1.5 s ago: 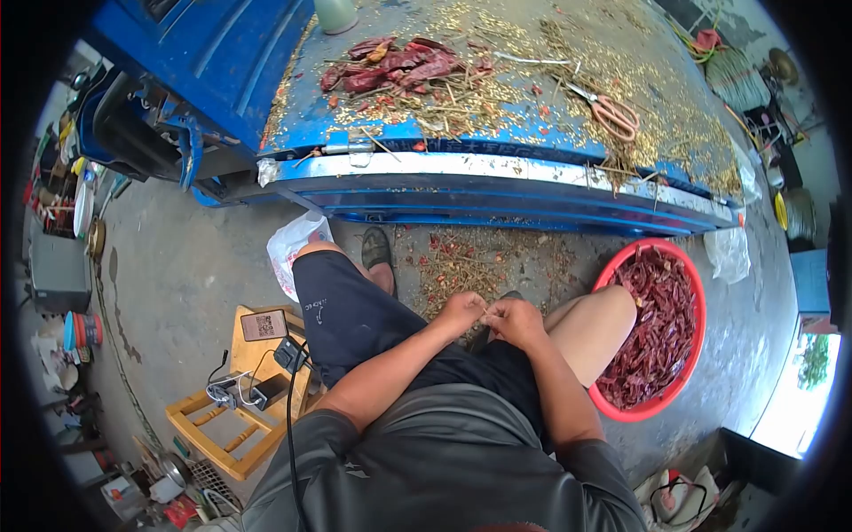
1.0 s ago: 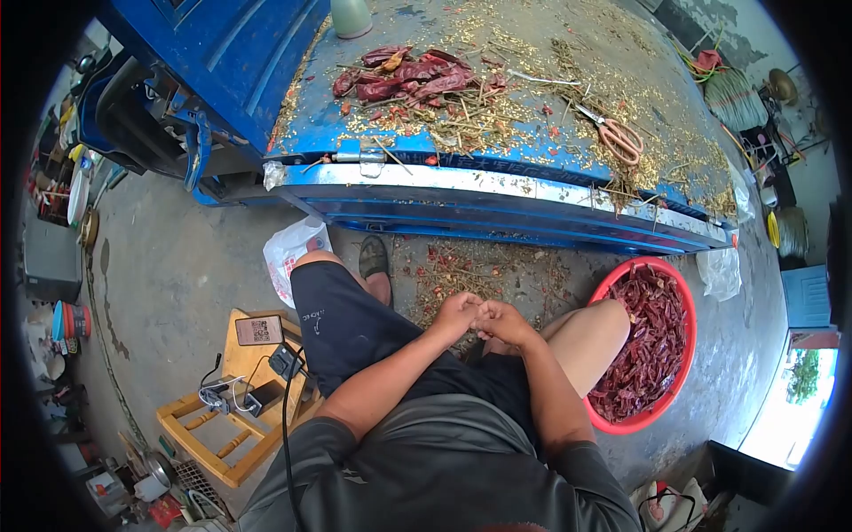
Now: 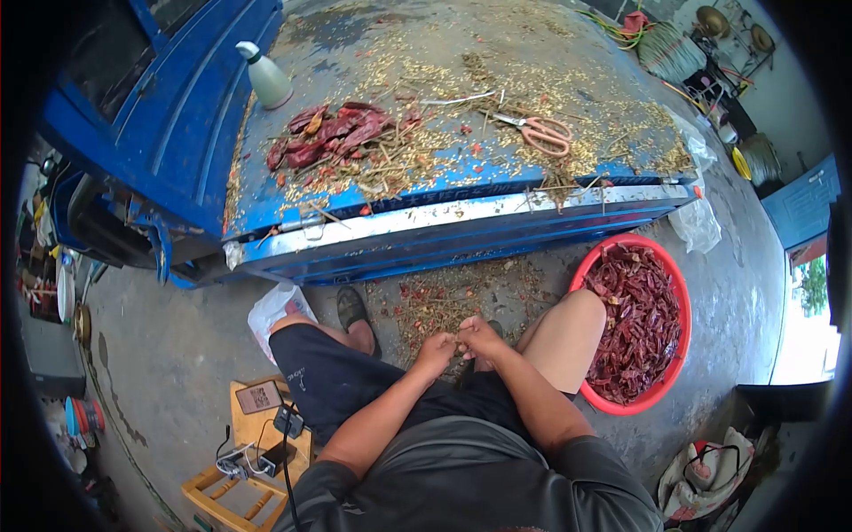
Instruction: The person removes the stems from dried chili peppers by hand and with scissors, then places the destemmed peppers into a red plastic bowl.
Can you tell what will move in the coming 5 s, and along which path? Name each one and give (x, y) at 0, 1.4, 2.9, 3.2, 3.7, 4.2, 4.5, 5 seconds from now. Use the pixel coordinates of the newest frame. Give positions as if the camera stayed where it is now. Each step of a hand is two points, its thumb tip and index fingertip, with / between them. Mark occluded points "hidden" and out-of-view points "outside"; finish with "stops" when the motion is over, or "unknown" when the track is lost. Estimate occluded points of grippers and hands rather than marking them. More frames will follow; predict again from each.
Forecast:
pink-handled scissors: (537, 130) (529, 129) (609, 377) (604, 375) stops
small red chili pepper: (458, 343) (462, 331) (627, 308) (625, 325) (614, 334) (609, 337) stops
left hand: (456, 342)/(460, 343) (450, 332)/(454, 335) (621, 304)/(623, 308) (618, 319)/(619, 324) (610, 332)/(612, 334) (605, 337)/(606, 339) stops
right hand: (457, 337)/(461, 328) (555, 144)/(557, 139) (597, 383)/(604, 368) (596, 375)/(607, 361) (596, 368)/(603, 361) (598, 367)/(598, 363) (599, 364)/(597, 365) (598, 367)/(600, 379)

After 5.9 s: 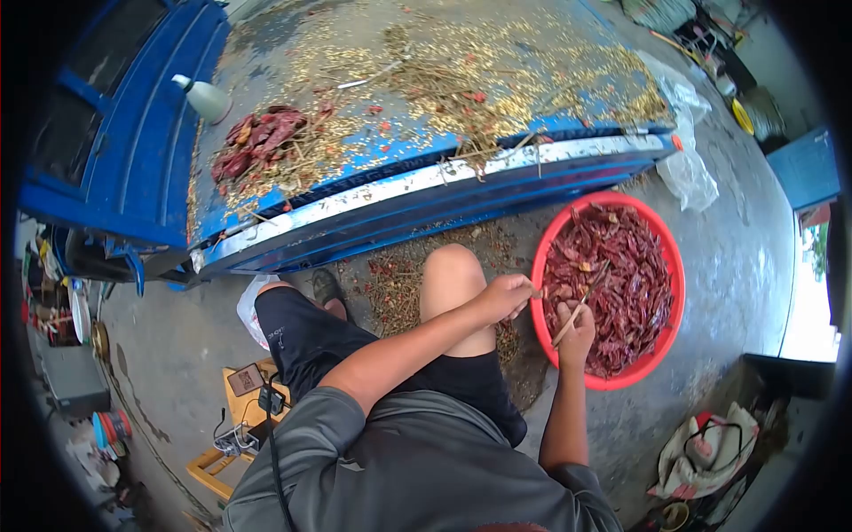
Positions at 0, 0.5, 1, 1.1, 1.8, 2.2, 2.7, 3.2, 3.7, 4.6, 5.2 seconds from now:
pink-handled scissors: (578, 309) (461, 161) (446, 120) stops
small red chili pepper: (539, 293) (360, 285) hidden hidden hidden hidden hidden hidden hidden hidden hidden
long dark red chili pepper: (277, 138) (277, 138) (277, 138) (277, 138) (345, 237) (397, 313) (392, 342) (389, 330) (384, 320) (394, 309) (388, 309)
left hand: (533, 293)/(537, 296) (359, 289)/(361, 295) (362, 290)/(369, 290) (366, 291)/(373, 290) (374, 299)/(381, 297) (392, 329)/(396, 327) (387, 329)/(393, 331) (382, 321)/(391, 326) (379, 321)/(386, 329) (377, 312)/(383, 322) (365, 316)/(372, 321)
right hand: (562, 307)/(567, 307) (437, 171)/(456, 171) (285, 133)/(286, 120) (270, 138)/(269, 124) (346, 257)/(347, 248) (402, 320)/(401, 320) (393, 358)/(389, 347) (389, 330)/(394, 323) (387, 315)/(388, 313) (392, 298)/(387, 298) (400, 312)/(407, 302)

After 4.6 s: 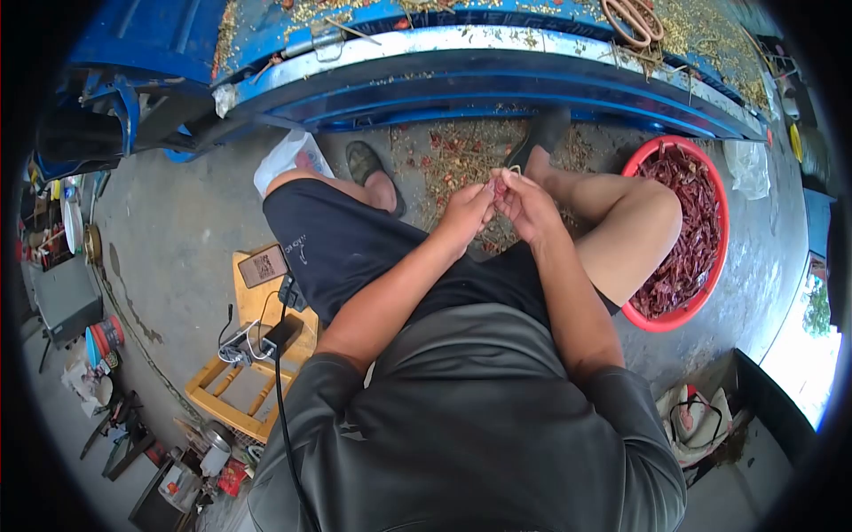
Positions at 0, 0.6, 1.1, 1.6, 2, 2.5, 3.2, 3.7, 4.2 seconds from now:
short pale red chili piece: outside outside outside outside outside outside (482, 216) (493, 204) (494, 213)
left hand: (489, 188)/(494, 203) (474, 190)/(483, 198) (489, 194)/(496, 205) (509, 209)/(515, 217) (486, 199)/(493, 207) (482, 198)/(490, 206) (483, 201)/(491, 210) (486, 207)/(493, 213) (491, 219)/(495, 225)
right hand: (506, 174)/(496, 173) (502, 194)/(507, 184) (504, 180)/(500, 171) (722, 197)/(733, 188) outside outside (490, 229)/(487, 219) (494, 204)/(504, 191) (496, 222)/(499, 213)

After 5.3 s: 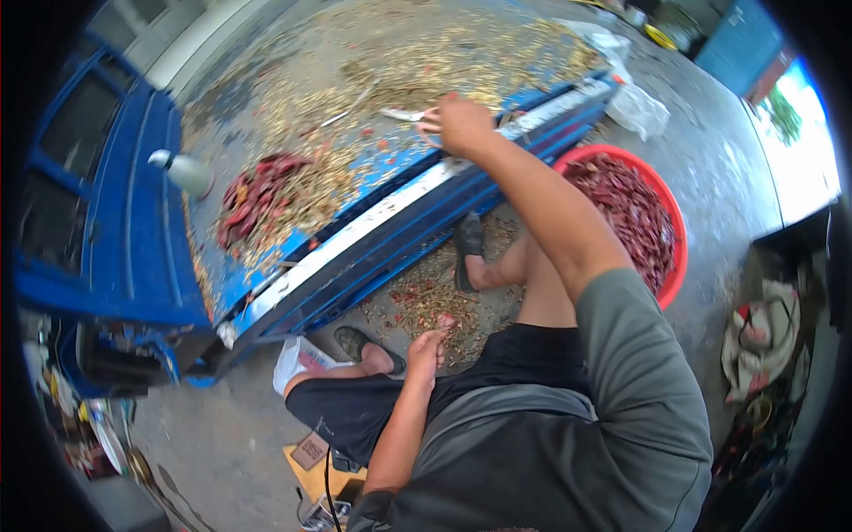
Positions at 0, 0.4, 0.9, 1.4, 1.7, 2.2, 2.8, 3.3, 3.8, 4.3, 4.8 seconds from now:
pink-handled scissors: (426, 121) (450, 153) (632, 244) (641, 283) (637, 283) (632, 280) (634, 278) (600, 284) (573, 249) (617, 261) (612, 257)
short pale red chili piece: (445, 323) (450, 326) (473, 240) (621, 238) (615, 242) (606, 257) (610, 263) (606, 268) (603, 272) (601, 275) (584, 268)
left hand: (439, 337)/(447, 335) (442, 339)/(449, 339) (468, 252)/(471, 259) (618, 240)/(620, 241) (611, 244)/(614, 245) (604, 262)/(609, 261) (606, 264)/(608, 265) (591, 264)/(597, 265) (581, 261)/(587, 262) stops
right hand: (435, 128)/(440, 120) (444, 161)/(456, 165) (615, 261)/(614, 239) (629, 294)/(625, 277) (626, 297)/(623, 280) (622, 294)/(622, 277) (627, 285)/(623, 283) (587, 284)/(591, 293) (574, 258)/(580, 257) (601, 263)/(604, 267) (593, 268)/(596, 261)

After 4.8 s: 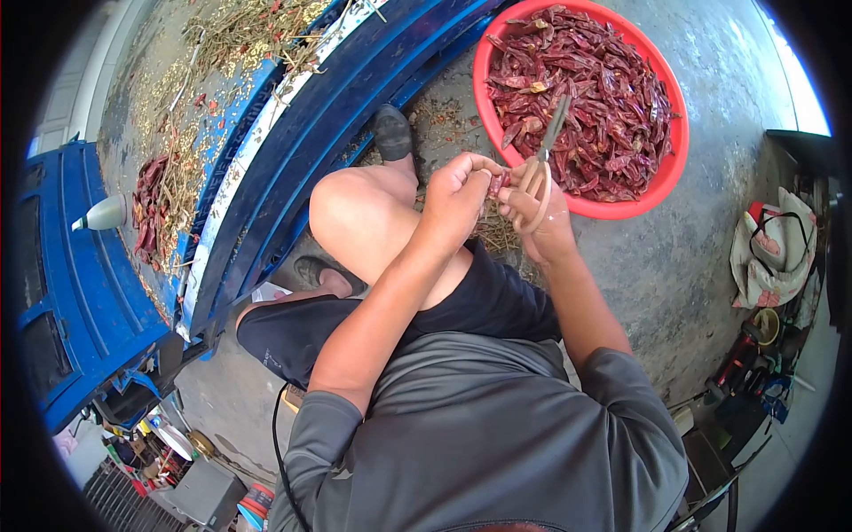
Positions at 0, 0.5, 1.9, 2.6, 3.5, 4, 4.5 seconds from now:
pink-handled scissors: (538, 170) (573, 159) (537, 162) (557, 161) (542, 239) (547, 225) (549, 226)
short pale red chili piece: (497, 186) (518, 173) (499, 169) (517, 177) (528, 171) stops
left hand: (487, 173)/(499, 172) (494, 180)/(506, 180) (481, 182)/(492, 173) (498, 182)/(509, 179) (510, 174)/(520, 171) stops
right hand: (507, 190)/(518, 172) (528, 178)/(546, 159) (504, 175)/(522, 164) (522, 180)/(538, 162) (514, 257)/(531, 223) (519, 248)/(531, 215) (527, 235)/(541, 229)

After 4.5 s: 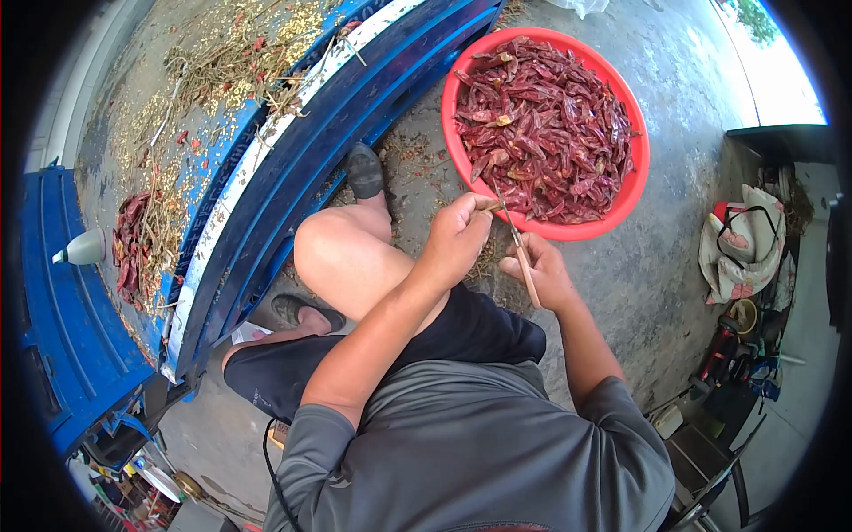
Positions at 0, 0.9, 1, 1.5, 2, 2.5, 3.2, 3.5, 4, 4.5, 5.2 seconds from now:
pink-handled scissors: (522, 255) (520, 252) (521, 252) (524, 254) (529, 261) (531, 261) (529, 252) (530, 252) (542, 253) (557, 235) (566, 223)
short pale red chili piece: (498, 206) (500, 204) (500, 203) (506, 206) (526, 207) (530, 210) (513, 204) (508, 207) (517, 208) (542, 198) (546, 201)
left hand: (489, 212)/(498, 207) (490, 212)/(501, 205) (491, 214)/(502, 206) (499, 212)/(509, 206) (504, 211)/(514, 208) (505, 212)/(517, 208) (503, 210)/(515, 208) (499, 213)/(509, 208) (510, 216)/(522, 211) (537, 202)/(544, 198) (540, 206)/(549, 204)
right hand: (502, 266)/(515, 259) (499, 259)/(510, 259) (501, 258)/(513, 259) (507, 257)/(525, 263) (508, 279)/(512, 246) (504, 280)/(523, 229) (506, 265)/(514, 247) (509, 258)/(520, 253) (520, 262)/(545, 269) (543, 241)/(562, 251) (544, 231)/(557, 241)

